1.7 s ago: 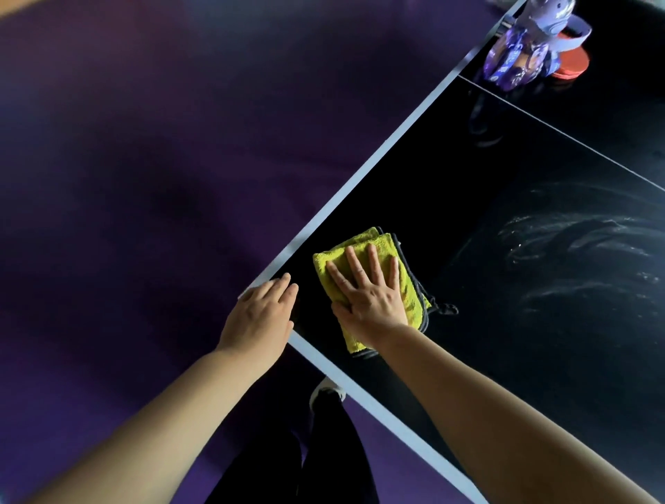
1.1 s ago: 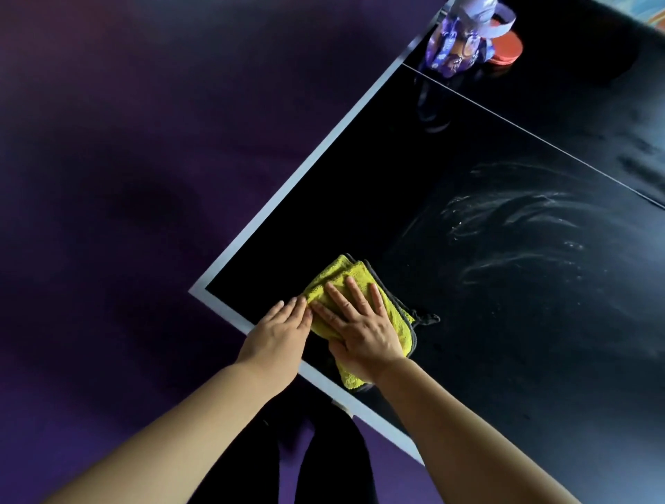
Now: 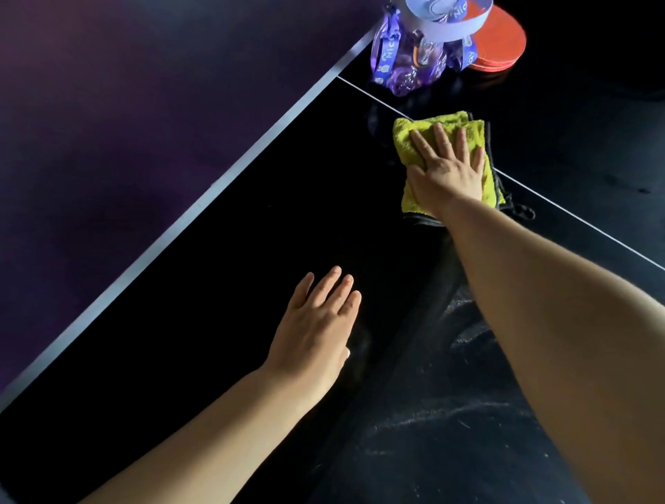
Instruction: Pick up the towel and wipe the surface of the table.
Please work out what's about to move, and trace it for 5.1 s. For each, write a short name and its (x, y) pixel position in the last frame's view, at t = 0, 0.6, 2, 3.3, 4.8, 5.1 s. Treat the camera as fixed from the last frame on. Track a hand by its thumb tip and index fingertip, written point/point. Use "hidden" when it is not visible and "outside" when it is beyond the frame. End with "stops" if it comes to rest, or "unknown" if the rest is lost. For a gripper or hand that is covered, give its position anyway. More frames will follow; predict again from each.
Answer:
yellow towel with gray trim: (447, 167) (491, 248) outside (549, 247) outside outside
left hand: (355, 333)/(363, 274) (337, 385)/(355, 335) outside (497, 406)/(510, 352) outside outside
right hand: (411, 169)/(415, 133) (451, 254)/(452, 208) outside (504, 247)/(512, 207) outside outside

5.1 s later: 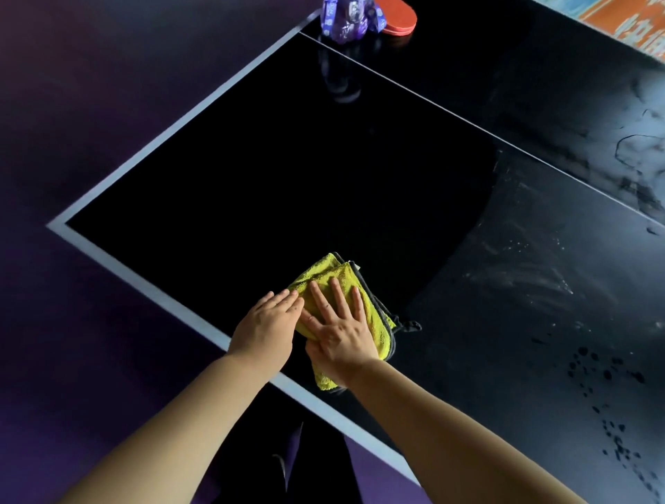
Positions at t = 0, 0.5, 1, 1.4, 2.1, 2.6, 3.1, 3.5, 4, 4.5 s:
yellow towel with gray trim: (341, 319) (345, 380) (458, 305) (484, 219) (503, 158) (551, 186) (513, 275) (461, 378) (459, 487) (528, 458)
left hand: (288, 309)/(305, 277) (284, 383)/(305, 331) (400, 333)/(413, 286) (453, 242)/(457, 206) (475, 249)/(472, 211) (478, 252)/(474, 213) (467, 269)/(483, 236) (412, 365)/(420, 335) outside/(411, 458) (468, 455)/(486, 416)
right hand: (308, 336)/(295, 297) (316, 408)/(293, 370) (435, 330)/(417, 291) (462, 233)/(453, 202) (481, 157)/(484, 136) (525, 188)/(528, 162) (481, 285)/(475, 249) (429, 395)/(414, 350) outside/(404, 464) (489, 471)/(478, 423)

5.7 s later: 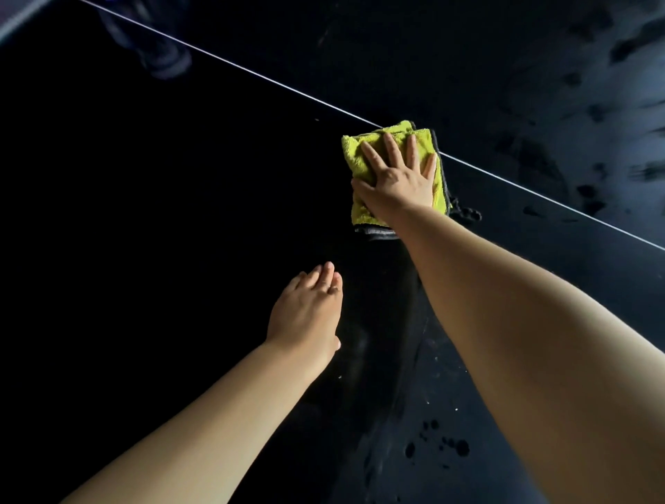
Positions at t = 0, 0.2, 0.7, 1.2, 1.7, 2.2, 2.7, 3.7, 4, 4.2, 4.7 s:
yellow towel with gray trim: (396, 178) (425, 177) (450, 266) (352, 475) outside outside outside (526, 229) (579, 265) (576, 318) outside
left hand: (345, 325)/(343, 256) (343, 325)/(344, 257) (339, 336)/(340, 263) (246, 474)/(286, 419) outside outside outside (432, 374)/(440, 326) (475, 379)/(492, 329) (486, 416)/(506, 364) outside
right hand: (350, 180)/(364, 143) (387, 178)/(394, 142) (414, 276)/(409, 227) (303, 493)/(295, 419) outside outside outside/(373, 499) (486, 230)/(491, 191) (539, 265)/(545, 223) (531, 318)/(536, 272) outside/(491, 489)

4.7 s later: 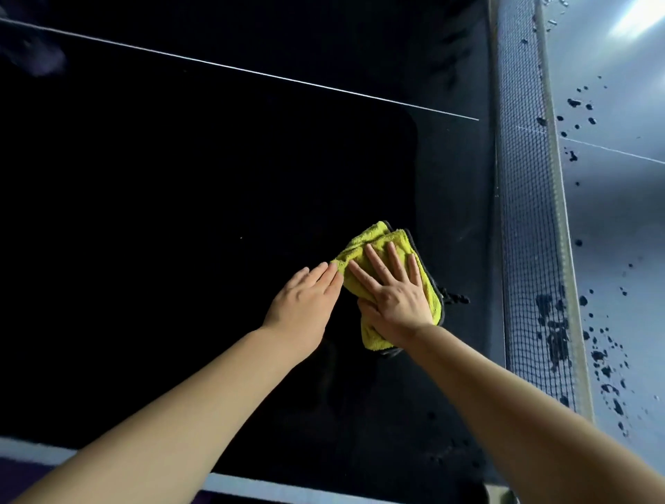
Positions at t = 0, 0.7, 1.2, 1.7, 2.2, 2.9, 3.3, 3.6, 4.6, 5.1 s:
yellow towel with gray trim: (389, 286) (400, 486) (426, 372) (415, 223) (421, 139) (463, 150) (459, 228) (453, 331) (468, 314) (468, 188)
left hand: (326, 304)/(342, 259) (325, 493)/(353, 444) (369, 379)/(385, 339) (372, 234)/(377, 202) (393, 188)/(395, 151) (398, 206)/(408, 172) (408, 248)/(423, 215) (385, 304)/(402, 270) (413, 277)/(416, 240) (408, 219)/(407, 189)
right hand: (360, 299)/(351, 259) (365, 502)/(352, 441) (396, 391)/(381, 339) (392, 238)/(375, 205) (397, 146)/(392, 117) (439, 154)/(442, 125) (431, 233)/(436, 197) (421, 333)/(427, 286) (433, 303)/(452, 268) (438, 179)/(458, 154)

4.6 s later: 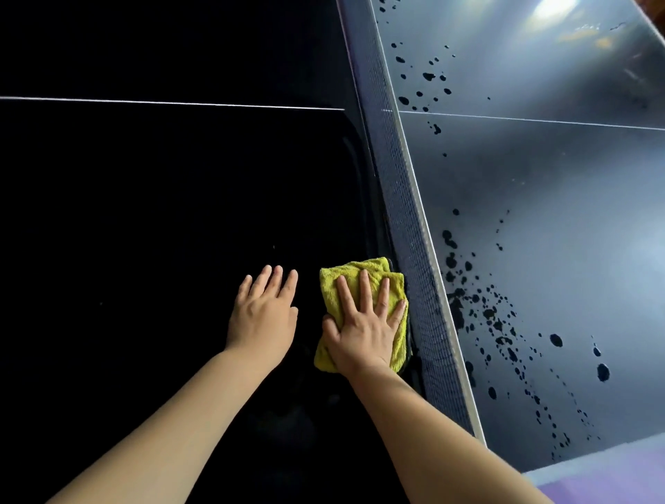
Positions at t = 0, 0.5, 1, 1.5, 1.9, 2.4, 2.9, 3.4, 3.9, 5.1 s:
yellow towel with gray trim: (363, 315) (345, 182) (333, 120) (268, 120) (99, 110) outside (145, 174) (309, 165) (333, 203) outside
left hand: (296, 297)/(292, 257) (287, 232)/(279, 201) (272, 193)/(265, 163) (165, 189)/(161, 158) outside outside (82, 177)/(81, 147) (259, 192)/(256, 162) (227, 225)/(228, 194) outside
right hand: (327, 315)/(341, 272) (313, 180)/(328, 150) (305, 125)/(311, 95) (238, 119)/(245, 92) (56, 115)/(61, 84) outside (107, 187)/(95, 150) (284, 169)/(284, 137) (309, 203)/(318, 171) outside

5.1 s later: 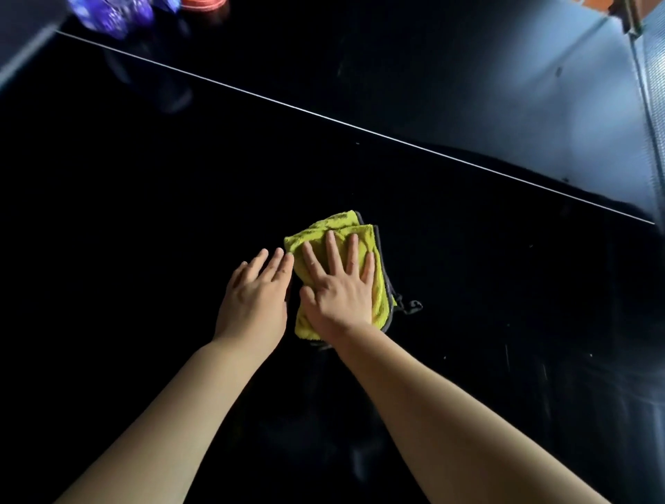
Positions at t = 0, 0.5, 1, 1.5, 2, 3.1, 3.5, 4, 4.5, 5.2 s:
yellow towel with gray trim: (339, 277) (405, 340) (587, 373) outside outside (289, 484) outside outside outside outside
left hand: (286, 287)/(286, 238) (351, 337)/(360, 294) (537, 348)/(550, 313) outside (635, 463)/(642, 423) (200, 491)/(226, 430) outside/(338, 492) outside outside outside
right hand: (304, 284)/(304, 239) (370, 351)/(364, 302) (554, 371)/(553, 325) outside (636, 486)/(649, 438) outside/(239, 435) outside/(340, 497) outside outside outside

